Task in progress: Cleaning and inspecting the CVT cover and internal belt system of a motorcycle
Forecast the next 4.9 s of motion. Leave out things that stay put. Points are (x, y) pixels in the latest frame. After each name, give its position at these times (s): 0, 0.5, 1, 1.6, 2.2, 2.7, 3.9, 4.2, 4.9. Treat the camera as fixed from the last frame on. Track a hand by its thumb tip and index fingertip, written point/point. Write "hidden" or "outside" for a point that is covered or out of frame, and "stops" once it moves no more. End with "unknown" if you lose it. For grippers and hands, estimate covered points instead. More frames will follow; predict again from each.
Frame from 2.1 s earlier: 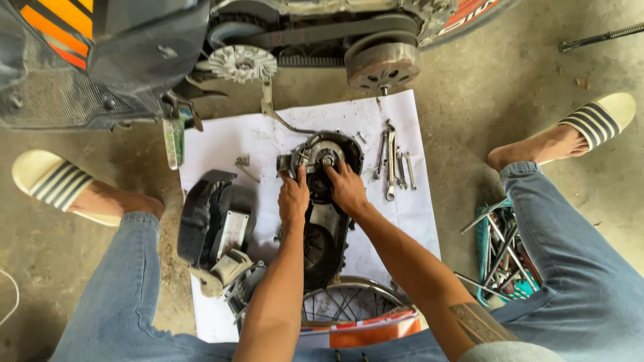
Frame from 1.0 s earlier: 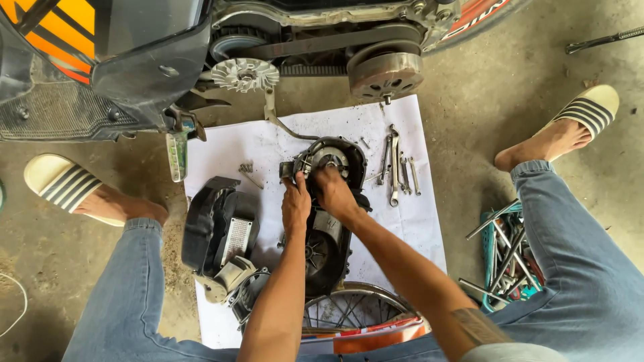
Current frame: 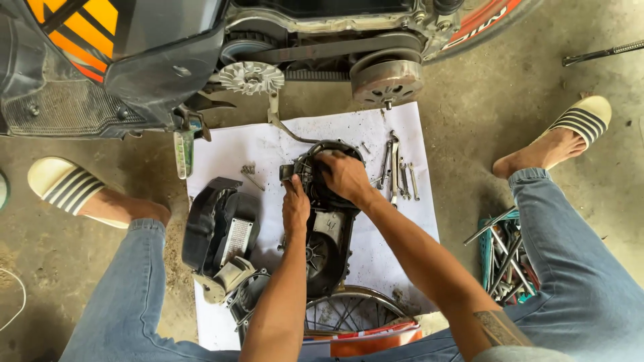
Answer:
black cleaning rag: (330, 181) (335, 185) (330, 192) (322, 172) (340, 170) (331, 172) (316, 181) (318, 184) (335, 180)
right hand: (322, 175)/(315, 160) (341, 175)/(329, 166) (324, 174)/(306, 156) (316, 167)/(321, 146) (344, 157)/(348, 147) (328, 158)/(326, 146) (311, 195)/(299, 177) (303, 184)/(300, 174) (332, 157)/(334, 162)

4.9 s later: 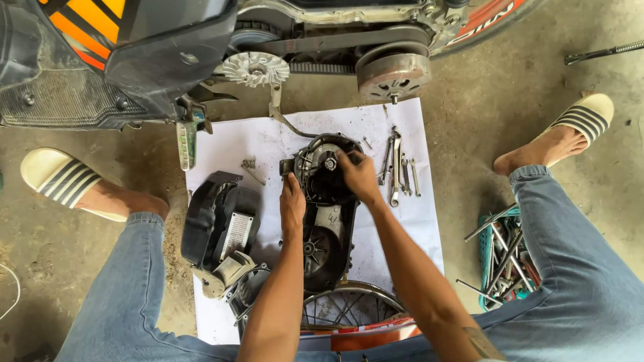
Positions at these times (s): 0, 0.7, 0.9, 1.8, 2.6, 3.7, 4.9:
black cleaning rag: (337, 183) (330, 184) (344, 194) (345, 186) (348, 190) (392, 171) (367, 205)
left hand: (292, 183)/(287, 176) (292, 195)/(288, 177) (292, 191)/(287, 176) (292, 189)/(287, 176) (292, 186)/(289, 178) (318, 187)/(301, 189) (331, 197)/(314, 196)
right hand: (335, 159)/(336, 165) (323, 186)/(318, 171) (320, 203)/(315, 193) (325, 199)/(326, 199) (321, 197)/(323, 192) (366, 187)/(361, 176) (339, 196)/(348, 184)

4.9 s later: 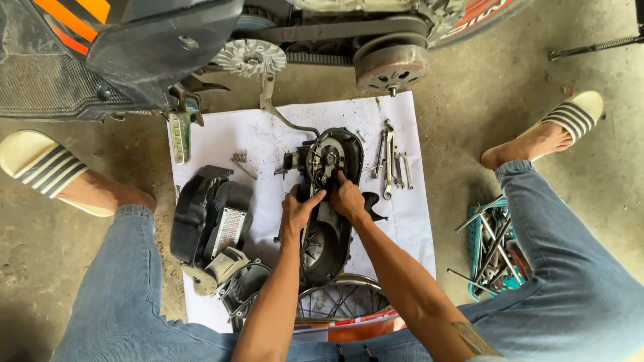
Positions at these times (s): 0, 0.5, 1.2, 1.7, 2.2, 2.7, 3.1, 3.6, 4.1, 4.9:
black cleaning rag: (360, 202) (360, 206) (359, 212) (363, 205) (375, 187) (348, 205) (345, 191) (382, 159) (373, 153) (378, 216)
left hand: (327, 193)/(309, 193) (329, 194)/(306, 189) (311, 200)/(301, 188) (308, 198)/(302, 187) (310, 196)/(302, 183) (311, 195)/(302, 183) (312, 197)/(302, 184) (312, 194)/(304, 183) (313, 196)/(304, 184) (324, 195)/(299, 185)
right hand: (333, 193)/(341, 181) (333, 195)/(337, 175) (338, 202)/(328, 178) (339, 196)/(338, 186) (347, 178)/(348, 166) (333, 175)/(344, 166) (338, 166)/(339, 157) (357, 151)/(347, 146) (356, 150)/(342, 143) (371, 221)/(366, 215)

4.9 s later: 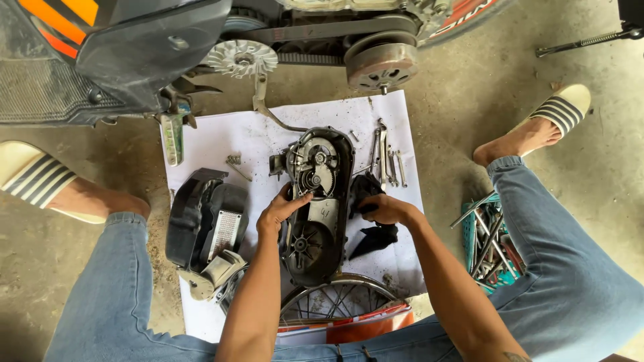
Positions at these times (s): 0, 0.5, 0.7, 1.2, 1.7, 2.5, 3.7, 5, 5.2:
black metal CVT cover: (317, 205) (317, 201) (322, 206) (320, 200) (335, 201) (319, 199) (300, 199) (308, 187) (301, 184)
black cleaning rag: (370, 213) (385, 210) (385, 210) (385, 210) (385, 210) (385, 210) (373, 198) (321, 230) (354, 189)
left hand: (315, 195)/(291, 186) (301, 176)/(286, 183) (305, 179)/(290, 192) (313, 175)/(289, 186) (349, 192)/(317, 190) (317, 173)/(288, 179) (321, 199)/(284, 166) (312, 189)/(278, 166) (306, 186)/(272, 163)
right hand: (364, 218)/(358, 212) (319, 218)/(333, 206) (304, 222)/(316, 214) (333, 201)/(333, 197) (356, 205)/(349, 208) (339, 177)/(347, 176) (361, 213)/(397, 183) (334, 220)/(333, 213) (371, 185)/(365, 176)

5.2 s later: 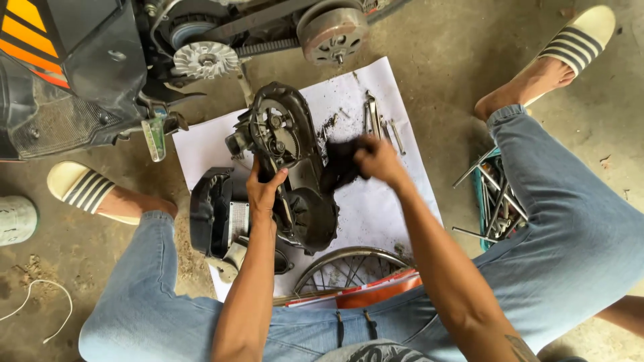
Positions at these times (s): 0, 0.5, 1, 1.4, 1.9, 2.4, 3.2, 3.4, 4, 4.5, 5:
black metal CVT cover: (290, 168) (298, 162) (292, 162) (295, 159) (289, 145) (278, 141) (281, 139) (285, 140) (279, 143) (277, 149) (280, 158)
black cleaning rag: (342, 165) (336, 183) (319, 209) (327, 192) (330, 203) (317, 170) (311, 211) (314, 189) (304, 193) (317, 213) (334, 197)
left hand: (291, 169)/(262, 153) (306, 177)/(273, 150) (310, 170)/(274, 146) (312, 173)/(276, 149) (306, 176)/(268, 156) (288, 173)/(254, 151) (289, 170)/(253, 147) (288, 167)/(256, 145) (266, 164)/(245, 161) (266, 161)/(242, 156) (279, 165)/(241, 152)
right hand: (355, 159)/(350, 150) (345, 180)/(352, 176) (324, 214)/(324, 205) (323, 202)/(316, 185) (312, 218)/(312, 206) (312, 182)/(312, 176) (305, 215)/(308, 209) (305, 189)/(307, 177) (283, 198)/(290, 195) (306, 203)/(302, 208) (338, 196)/(335, 193)

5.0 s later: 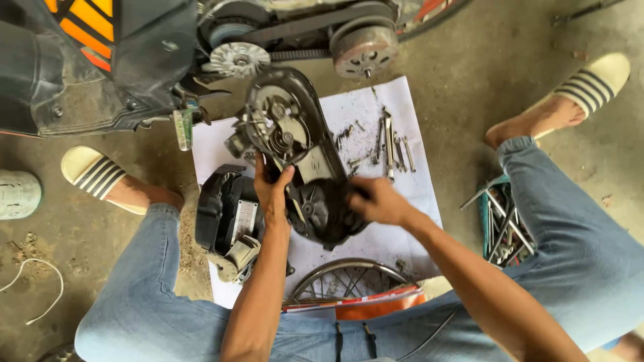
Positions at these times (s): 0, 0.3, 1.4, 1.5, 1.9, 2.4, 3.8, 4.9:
black metal CVT cover: (297, 159) (303, 185) (330, 181) (339, 180) (352, 175) (348, 169) (340, 176) (337, 176)
black cleaning rag: (348, 204) (391, 168) (455, 95) (458, 105) (403, 157) (391, 147) (354, 163) (351, 173)
left hand: (297, 166)/(258, 149) (318, 183)/(282, 162) (338, 187)/(313, 154) (346, 185)/(323, 149) (361, 174)/(340, 146) (354, 167)/(333, 144) (299, 188)/(299, 180) (298, 186)/(298, 178)
right hand: (352, 204)/(349, 200) (396, 148)/(393, 152) (449, 75)/(445, 80) (457, 80)/(453, 87) (397, 142)/(415, 134) (373, 166)/(374, 156) (327, 174)/(343, 160) (346, 156)/(347, 157)

